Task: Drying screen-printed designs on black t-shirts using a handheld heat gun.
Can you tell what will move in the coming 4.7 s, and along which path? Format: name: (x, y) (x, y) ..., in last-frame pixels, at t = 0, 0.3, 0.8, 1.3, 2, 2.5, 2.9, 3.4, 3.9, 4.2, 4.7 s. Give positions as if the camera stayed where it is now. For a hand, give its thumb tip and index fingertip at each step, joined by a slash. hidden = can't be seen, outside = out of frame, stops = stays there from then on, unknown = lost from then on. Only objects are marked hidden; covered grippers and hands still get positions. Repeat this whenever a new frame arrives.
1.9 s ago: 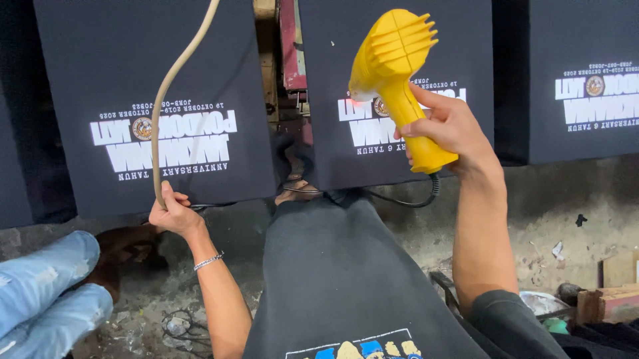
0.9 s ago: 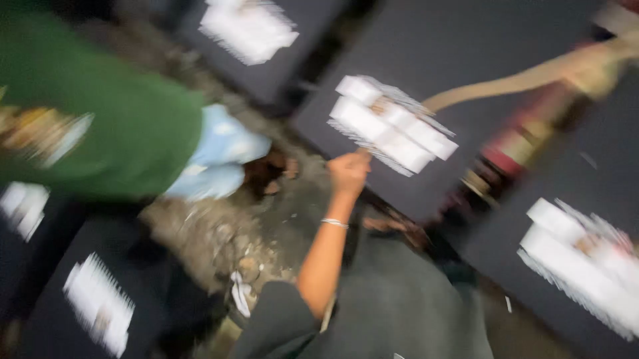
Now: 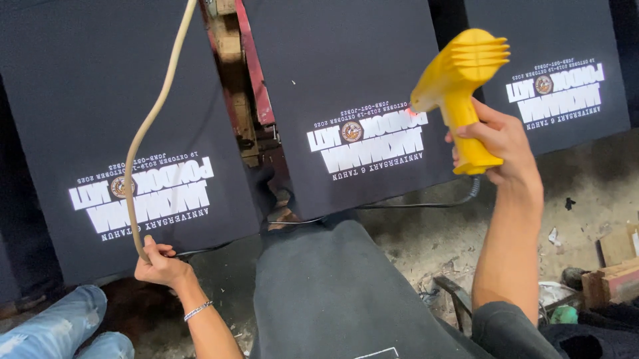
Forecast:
yellow heat gun: (460, 88) (408, 116) (410, 110) (427, 100) (448, 102) (451, 100) (465, 93) (481, 88) (390, 112) (433, 100) (344, 119)
beige power cable: (150, 118) (144, 124) (143, 127) (142, 127) (143, 117) (145, 118) (145, 112) (142, 114) (136, 132) (116, 168) (20, 240)
left hand: (145, 239)/(170, 251) (145, 238)/(169, 251) (147, 238)/(171, 247) (148, 239)/(172, 248) (149, 237)/(171, 248) (148, 236)/(171, 247) (149, 236)/(170, 245) (151, 238)/(169, 247) (147, 242)/(164, 254) (118, 283)/(145, 286) (35, 346)/(68, 344)
right hand: (453, 129)/(452, 96) (421, 160)/(413, 124) (419, 158)/(402, 128) (434, 150)/(420, 113) (453, 147)/(437, 115) (458, 143)/(444, 114) (467, 130)/(455, 102) (484, 125)/(474, 91) (412, 161)/(400, 119) (452, 136)/(431, 111) (375, 159)/(362, 146)

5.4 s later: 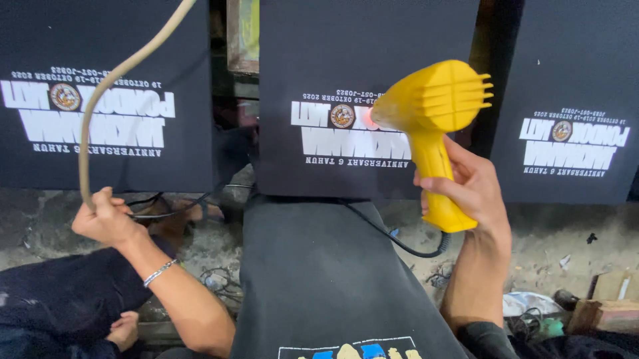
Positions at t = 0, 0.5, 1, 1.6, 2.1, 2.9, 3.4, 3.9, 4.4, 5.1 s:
yellow heat gun: (430, 125) (477, 128) (412, 123) (484, 136) (437, 136) (412, 138) (474, 152) (351, 139) (324, 117) (349, 118)
beige power cable: (112, 77) (156, 56) (179, 62) (138, 51) (169, 62) (156, 63) (152, 67) (148, 78) (162, 87) (183, 57)
left hand: (109, 192)/(119, 196) (129, 169)/(142, 185) (134, 170)/(146, 183) (134, 170)/(145, 179) (134, 170)/(146, 181) (133, 168)/(147, 178) (135, 170)/(149, 179) (137, 167)/(152, 180) (142, 168)/(155, 179) (135, 171)/(153, 185)
right hand: (420, 185)/(416, 147) (455, 178)/(460, 140) (405, 182)/(407, 133) (466, 188)/(469, 150) (427, 193)/(428, 145) (412, 198)/(408, 150) (458, 204)/(458, 168) (358, 197)/(358, 145) (330, 182)/(331, 125) (351, 179)/(358, 127)

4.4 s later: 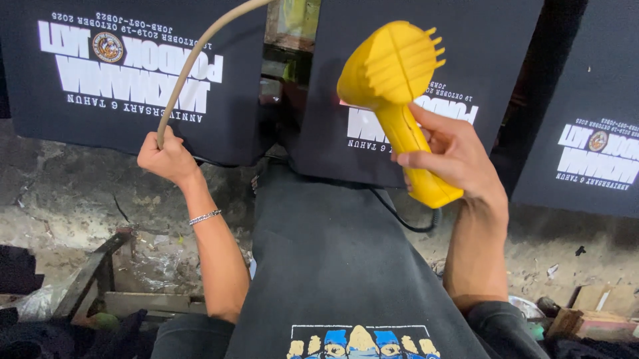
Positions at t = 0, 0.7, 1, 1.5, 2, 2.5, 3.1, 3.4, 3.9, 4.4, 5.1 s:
yellow heat gun: (393, 95) (414, 99) (413, 135) (416, 131) (467, 184) (457, 149) (489, 155) (504, 159) (534, 169) (487, 187) (484, 129)
beige power cable: (198, 48) (222, 19) (239, 14) (203, 13) outside (201, 9) (206, 16) (199, 21) (195, 20) (201, 51) (206, 34)
left hand: (169, 133)/(181, 146) (160, 135)/(178, 152) (162, 135)/(169, 154) (165, 130)/(174, 132) (157, 131)/(164, 133) (152, 124)/(172, 144) (158, 124)/(173, 141) (159, 123)/(172, 140) (158, 124)/(172, 140) (167, 128)/(179, 143) (159, 126)/(177, 142)
right hand: (395, 163)/(395, 105) (412, 163)/(419, 110) (422, 188)/(408, 148) (419, 190)/(410, 149) (461, 222)/(460, 172) (441, 212)/(454, 161) (474, 210)/(475, 167) (486, 210)/(488, 170) (514, 219)/(514, 179) (481, 237)/(481, 194) (480, 182)/(481, 133)

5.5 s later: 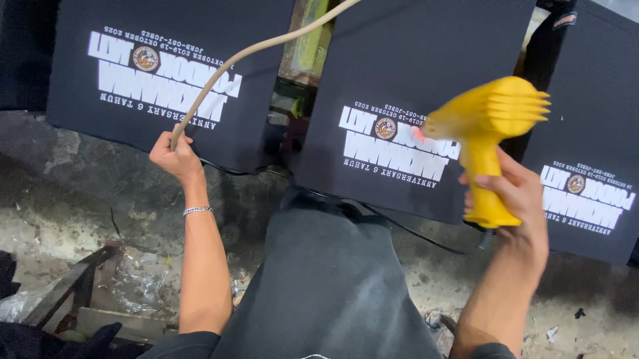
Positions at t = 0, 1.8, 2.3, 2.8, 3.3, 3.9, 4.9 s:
yellow heat gun: (483, 133) hidden (363, 160) (337, 125) (325, 128) (301, 107) (329, 105)
beige power cable: (247, 52) (254, 43) (205, 28) (219, 10) (120, 18) (138, 23) (153, 26)
left hand: (175, 127)/(190, 145) (81, 132)/(87, 131) (93, 137)/(101, 168) (85, 123)/(103, 155) (78, 113)/(100, 141) (85, 111)/(109, 145) (84, 111)/(110, 143)

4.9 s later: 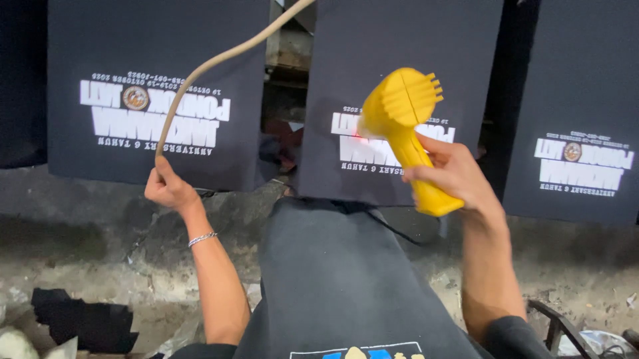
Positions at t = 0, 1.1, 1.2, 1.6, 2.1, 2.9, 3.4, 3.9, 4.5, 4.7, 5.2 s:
yellow heat gun: (403, 122) (461, 126) (458, 143) (471, 138) (493, 146) (526, 134) (539, 133) (420, 154) (468, 166) (505, 181) (404, 172)
beige power cable: (205, 67) (235, 47) (240, 45) (254, 55) (253, 44) (259, 45) (261, 49) (255, 55) (267, 52) (270, 58) (259, 54)
right hand: (403, 178)/(406, 137) (446, 173)/(452, 143) (452, 188)/(457, 153) (461, 186)/(469, 148) (484, 186)/(490, 152) (506, 176)/(498, 159) (517, 179)/(508, 161) (418, 201)/(420, 161) (457, 210)/(466, 171) (488, 218)/(500, 187) (404, 215)/(406, 172)

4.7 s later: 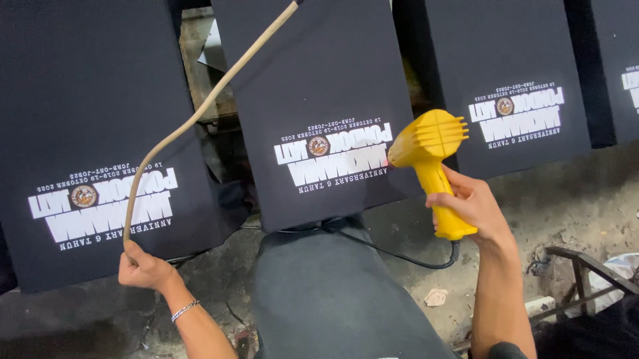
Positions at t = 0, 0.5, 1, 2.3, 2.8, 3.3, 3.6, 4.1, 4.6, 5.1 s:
yellow heat gun: (429, 160) (336, 183) (398, 175) (403, 113) (288, 148) (262, 193) (289, 172) (293, 168) (288, 151) (272, 168)
beige power cable: (197, 116) (184, 116) (185, 122) (200, 116) (194, 121) (121, 161) (161, 129) (180, 113) (217, 110) (187, 106)
left hand: (121, 243)/(149, 264) (121, 242)/(149, 263) (124, 242)/(148, 263) (124, 239)/(145, 265) (129, 243)/(147, 258) outside (38, 276)/(65, 289) (80, 249)/(103, 278) (87, 252)/(122, 268) (95, 242)/(125, 263)
right hand: (425, 199)/(430, 165) (345, 224)/(342, 181) (400, 220)/(399, 182) (402, 156)/(398, 128) (307, 198)/(296, 172) (300, 224)/(278, 224) (296, 210)/(296, 194) (306, 216)/(298, 195) (295, 204)/(297, 185) (283, 214)/(284, 194)

